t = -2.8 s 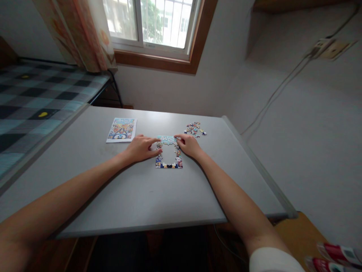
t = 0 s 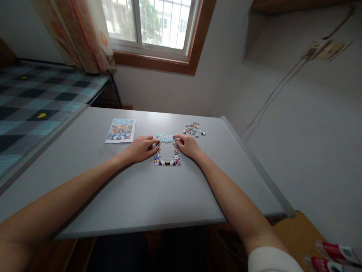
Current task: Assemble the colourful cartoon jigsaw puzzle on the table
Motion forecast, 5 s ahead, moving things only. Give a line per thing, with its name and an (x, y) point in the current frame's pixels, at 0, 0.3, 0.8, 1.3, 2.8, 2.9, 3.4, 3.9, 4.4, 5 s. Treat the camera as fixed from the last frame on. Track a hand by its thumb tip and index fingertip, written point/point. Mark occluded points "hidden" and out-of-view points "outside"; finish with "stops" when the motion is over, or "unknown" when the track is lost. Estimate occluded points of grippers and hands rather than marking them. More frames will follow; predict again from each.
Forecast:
right hand: (177, 141)/(173, 138) (197, 130)/(192, 126) (202, 134)/(203, 130) (199, 133)/(200, 132) (199, 133)/(201, 132) (199, 133)/(200, 132) (199, 133)/(200, 132) (199, 133)/(200, 133) (199, 133)/(200, 133) (202, 133)/(201, 131)

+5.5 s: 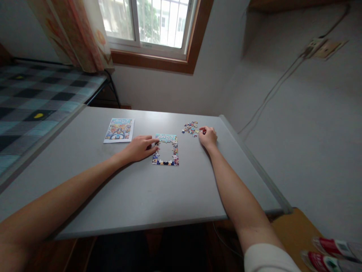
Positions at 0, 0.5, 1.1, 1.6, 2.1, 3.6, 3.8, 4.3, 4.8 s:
white and blue jigsaw piece: hidden (202, 132) (202, 132) (201, 132) (201, 132) (165, 147) (164, 150) (164, 151) (165, 147)
left hand: (157, 147)/(159, 143) (157, 147)/(159, 143) (158, 147)/(159, 143) (158, 147)/(159, 143) (157, 147)/(159, 142) (159, 159)/(164, 143) stops
right hand: (202, 133)/(199, 131) (214, 129)/(209, 126) (200, 133)/(203, 132) (202, 134)/(202, 131) (202, 133)/(202, 132) (166, 147)/(164, 147) (164, 150)/(161, 151) (164, 151)/(162, 152) (168, 148)/(161, 148)

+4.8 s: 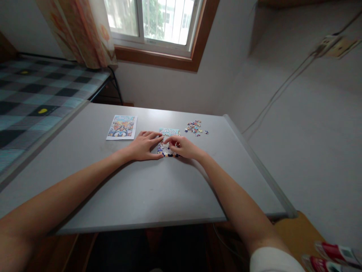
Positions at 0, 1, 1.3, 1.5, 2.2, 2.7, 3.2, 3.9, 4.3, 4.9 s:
left hand: (162, 156)/(165, 140) (162, 156)/(165, 141) (162, 155)/(165, 141) (162, 156)/(165, 141) (162, 156)/(165, 141) (162, 156)/(165, 141) (162, 155)/(165, 141) (159, 153)/(165, 151) (159, 154)/(165, 154) (160, 156)/(169, 154)
right hand: (170, 147)/(164, 146) (165, 149)/(163, 150) (165, 150)/(164, 152) (165, 150)/(164, 151) (163, 150)/(164, 153) (165, 148)/(164, 150) (166, 151)/(165, 152) (180, 136)/(174, 136) (190, 132)/(186, 131) (191, 134)/(186, 129)

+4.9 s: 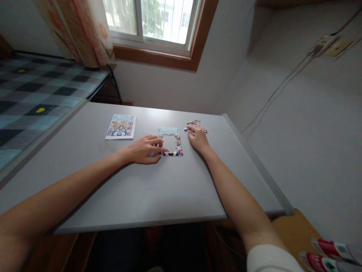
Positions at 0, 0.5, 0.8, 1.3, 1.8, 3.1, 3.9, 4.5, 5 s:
white and navy jigsaw piece: (186, 130) (186, 131) (186, 133) (184, 133) (185, 134) (181, 135) (176, 140) (177, 136) (175, 140)
right hand: (191, 133)/(185, 128) (187, 134)/(183, 131) (185, 134)/(184, 134) (184, 134)/(185, 134) (186, 134)/(185, 134) (181, 133)/(183, 133) (176, 140)/(178, 139) (178, 137)/(178, 132) (174, 140)/(174, 137)

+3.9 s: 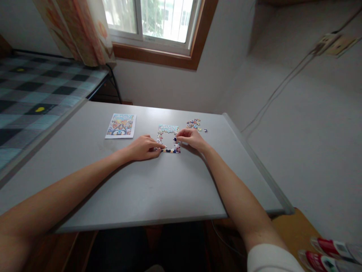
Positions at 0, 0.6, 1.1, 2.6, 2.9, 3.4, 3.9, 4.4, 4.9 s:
white and navy jigsaw piece: (176, 139) (177, 135) (175, 139) (172, 146) stops
right hand: (176, 139)/(178, 138) (178, 136)/(178, 131) (174, 140)/(174, 136) (172, 146)/(170, 145) (173, 146)/(172, 145) (174, 147)/(171, 146) (175, 147)/(171, 146) (174, 148)/(169, 144) (171, 144)/(173, 150)

